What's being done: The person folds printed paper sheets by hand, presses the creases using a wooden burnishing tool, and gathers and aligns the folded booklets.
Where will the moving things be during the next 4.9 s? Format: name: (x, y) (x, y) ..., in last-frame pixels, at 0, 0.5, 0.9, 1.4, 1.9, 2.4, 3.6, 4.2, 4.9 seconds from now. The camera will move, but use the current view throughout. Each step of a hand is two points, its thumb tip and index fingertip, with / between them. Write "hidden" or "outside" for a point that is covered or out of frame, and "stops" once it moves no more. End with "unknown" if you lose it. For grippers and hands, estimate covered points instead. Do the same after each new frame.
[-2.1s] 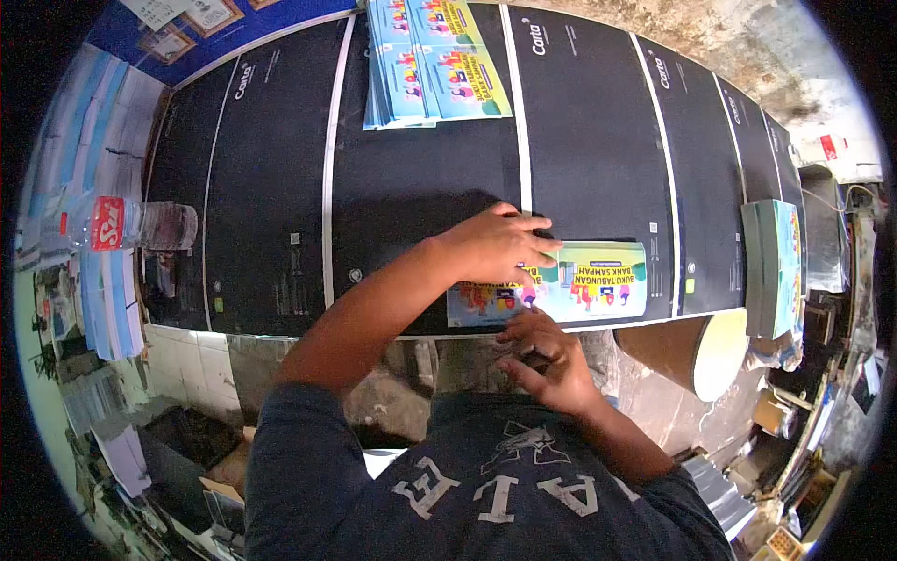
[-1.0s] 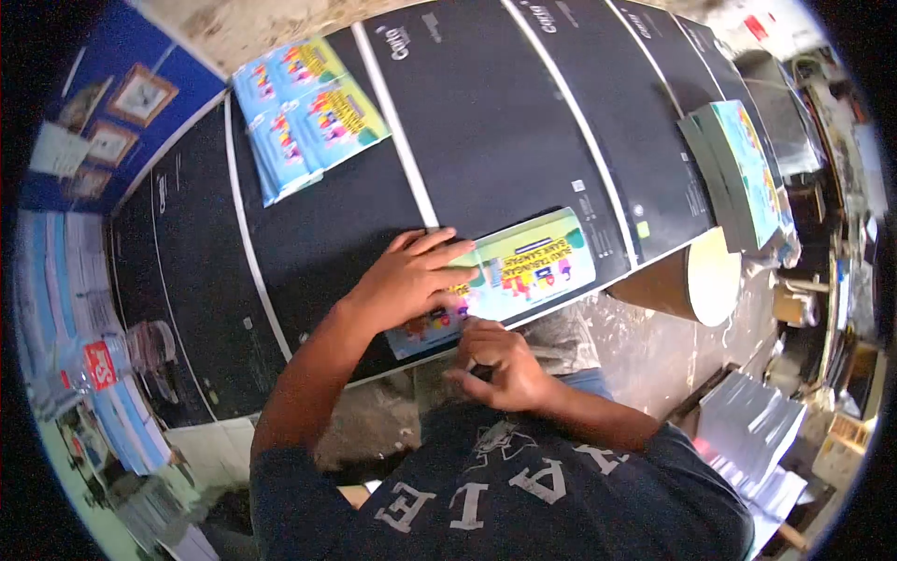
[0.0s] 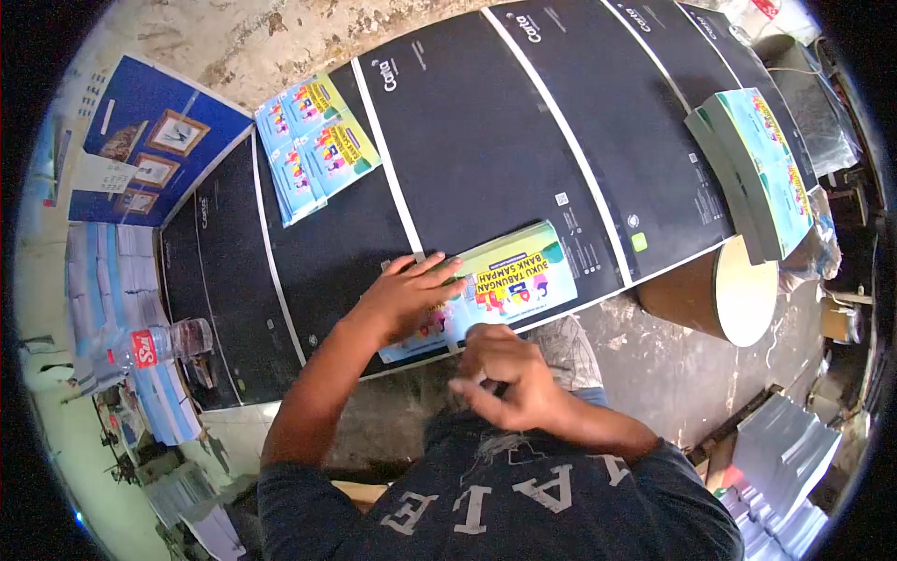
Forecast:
stack of folded colorful booklets: (474, 292) (458, 298) (447, 302) (453, 301) (453, 299) (453, 297) (459, 298) (451, 299) (452, 296)
wooden burnishing tool: (491, 383) (460, 375) (442, 369) (367, 376) (397, 388) (462, 343) (451, 340) (381, 388) (381, 399)
left hand: (425, 319)/(462, 281) (427, 326)/(447, 285) (415, 318)/(441, 277) (426, 317)/(441, 289) unknown
right hand: (456, 386)/(477, 386) (413, 370)/(429, 373) (431, 377)/(442, 378) (368, 390)/(379, 394) (387, 393)/(395, 390) (447, 350)/(456, 351) (452, 332)/(451, 335) (383, 424)/(389, 408) (372, 416)/(375, 396)

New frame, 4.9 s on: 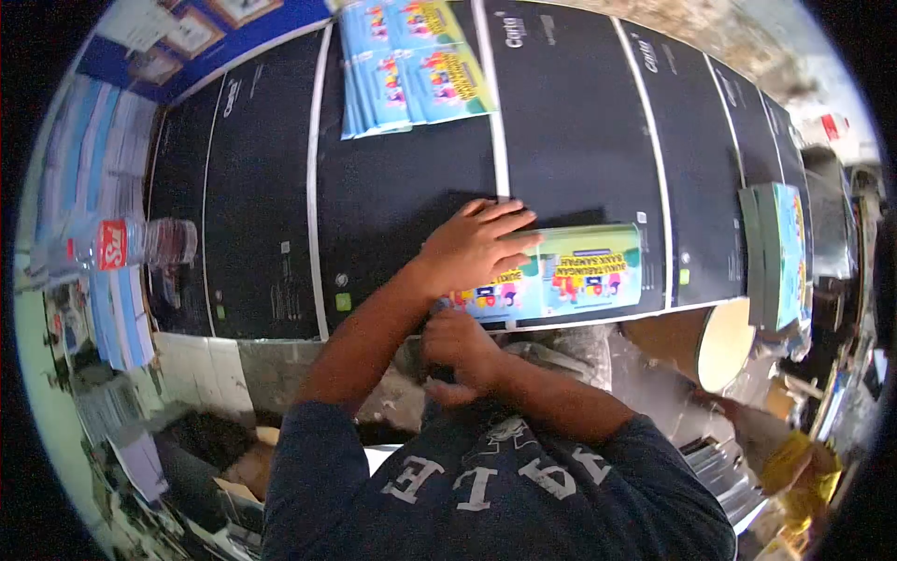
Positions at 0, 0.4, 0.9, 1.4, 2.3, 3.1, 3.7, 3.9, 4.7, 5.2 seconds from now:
stack of folded colorful booklets: (538, 273) (546, 272) (565, 267) (548, 268) (533, 283) (521, 273) (534, 270) (541, 268) (546, 266) (542, 272)
wooden burnishing tool: (442, 369) (555, 343) (594, 340) (659, 333) (525, 340) (542, 337) (556, 334) (545, 326) stops
left hand: (522, 267)/(538, 240) (536, 281)/(543, 239) (554, 278)/(548, 235) (517, 264)/(519, 230) (447, 235)/(465, 212) (484, 279)/(497, 254) (485, 280)/(494, 247) (481, 274)/(496, 250) (496, 292)/(522, 234) (436, 279)/(418, 266)
right hand: (428, 387)/(434, 364) (556, 339)/(560, 342) (627, 339)/(603, 338) (689, 321)/(649, 325) (530, 333)/(523, 345) (433, 361)/(432, 352) (539, 347)/(533, 350) (558, 331)/(555, 341) (584, 336)/(573, 344) (570, 323)/(535, 331)

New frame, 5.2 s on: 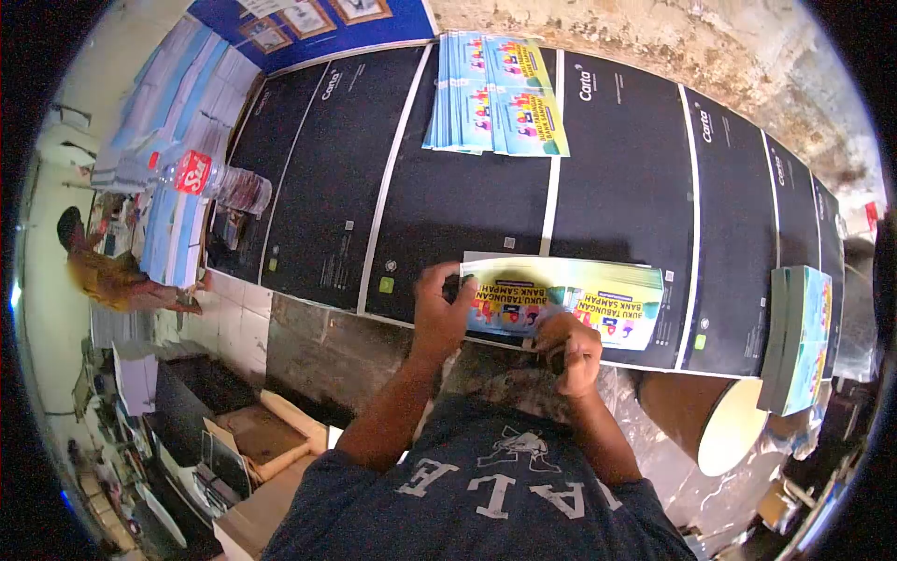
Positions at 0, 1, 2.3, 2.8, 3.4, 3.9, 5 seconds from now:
stack of folded colorful booklets: (563, 300) (545, 289) (556, 285) (569, 305) (538, 312) (567, 346) (574, 354)
wooden burnishing tool: (556, 351) (558, 345) (522, 334) (715, 288) stops
left hand: (471, 282)/(459, 268) (479, 279)/(488, 252) (484, 284)/(491, 260) (572, 288)/(563, 266) (513, 308)/(518, 303) (547, 359)/(559, 340) (533, 367)/(547, 341)
right hand: (573, 342)/(544, 347) (553, 335)/(543, 345) (534, 321)/(510, 326) (745, 276)/(731, 268) outside (586, 359)/(588, 342) (605, 385)/(601, 367)

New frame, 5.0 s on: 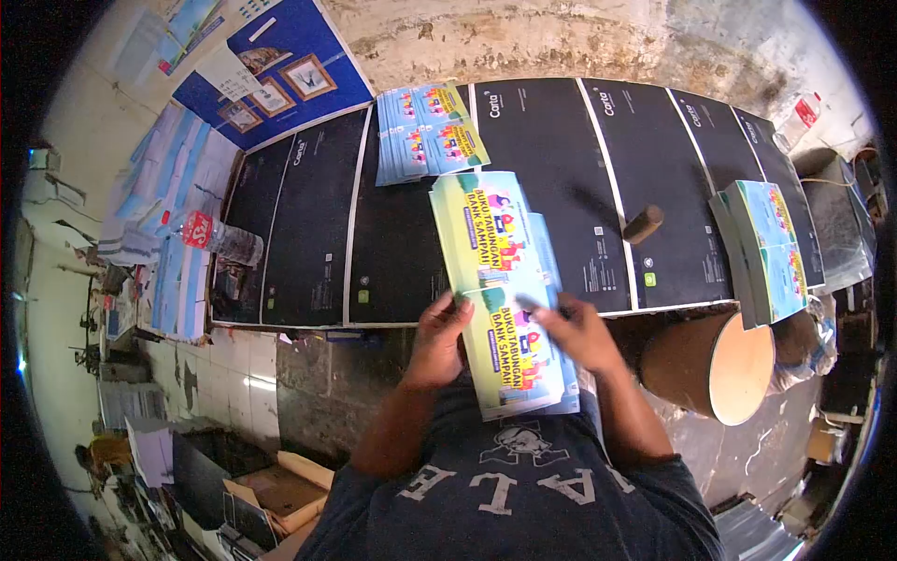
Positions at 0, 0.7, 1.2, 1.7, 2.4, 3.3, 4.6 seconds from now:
stack of folded colorful booklets: (505, 292) (501, 287) (494, 282) (500, 281) (509, 291) (492, 287) (486, 278)
left hand: (466, 301)/(478, 285) (453, 295)/(468, 280) (443, 293)/(460, 276) (433, 291)/(451, 273) (471, 295)/(464, 267) (473, 300)/(477, 293) (473, 296)/(433, 248)
right hand: (539, 311)/(543, 309) (544, 304)/(536, 304) (547, 296)/(540, 296) (564, 290)/(556, 294) (538, 301)/(530, 303) (524, 309)/(525, 302) (512, 317)/(514, 302)

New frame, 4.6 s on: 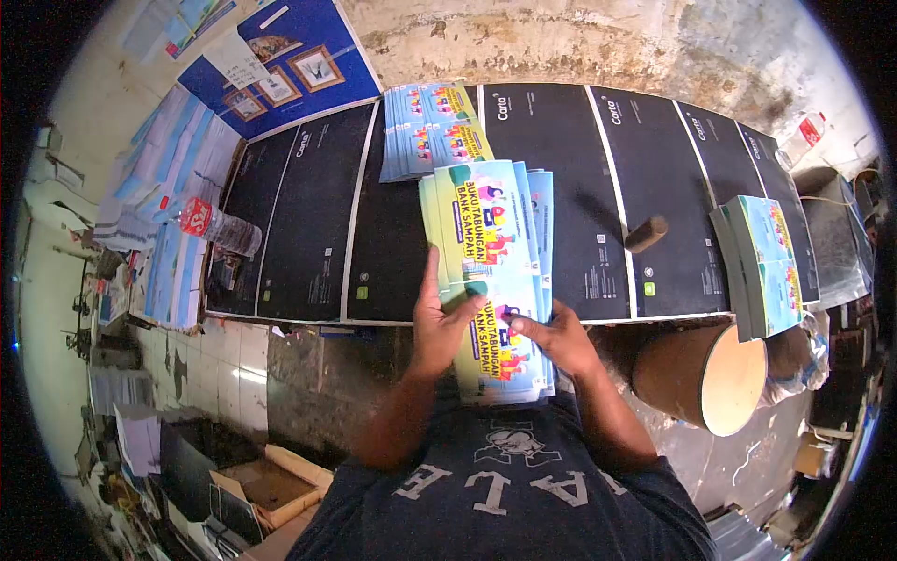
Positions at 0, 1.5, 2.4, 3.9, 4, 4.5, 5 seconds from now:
stack of folded colorful booklets: (491, 280) (511, 282) (498, 276) (506, 285) stops
left hand: (477, 298)/(439, 248) (427, 291)/(435, 275) (450, 294)/(456, 287) (489, 301)/(467, 251) (487, 296)/(463, 247) (493, 299)/(498, 295) (465, 291)/(469, 284)
right hand: (515, 320)/(516, 305) (569, 318)/(562, 306) (552, 307)/(549, 300) (525, 324)/(523, 309) (522, 322)/(520, 310) (527, 319)/(525, 307) (537, 312)/(535, 299)

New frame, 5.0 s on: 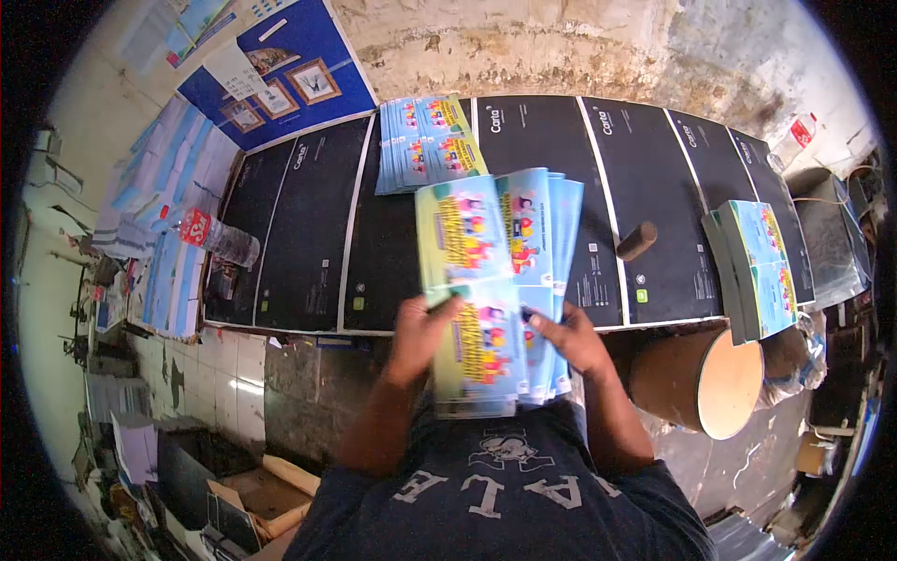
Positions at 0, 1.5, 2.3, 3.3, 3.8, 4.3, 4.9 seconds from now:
stack of folded colorful booklets: (498, 290) (505, 294) (505, 297) (488, 283) (515, 195) (481, 203) (468, 250)
left hand: (458, 300)/(462, 293) (474, 297)/(460, 264) (480, 296)/(479, 287) (473, 301)/(444, 270) (479, 254)/(432, 185) (445, 239)/(443, 211) (481, 302)/(457, 219)
right hand: (529, 320)/(527, 307) (519, 331)/(516, 316) (518, 336)/(517, 316) (509, 340)/(505, 322) (524, 330)/(534, 256) (494, 273)/(491, 233) (487, 283)/(472, 221)

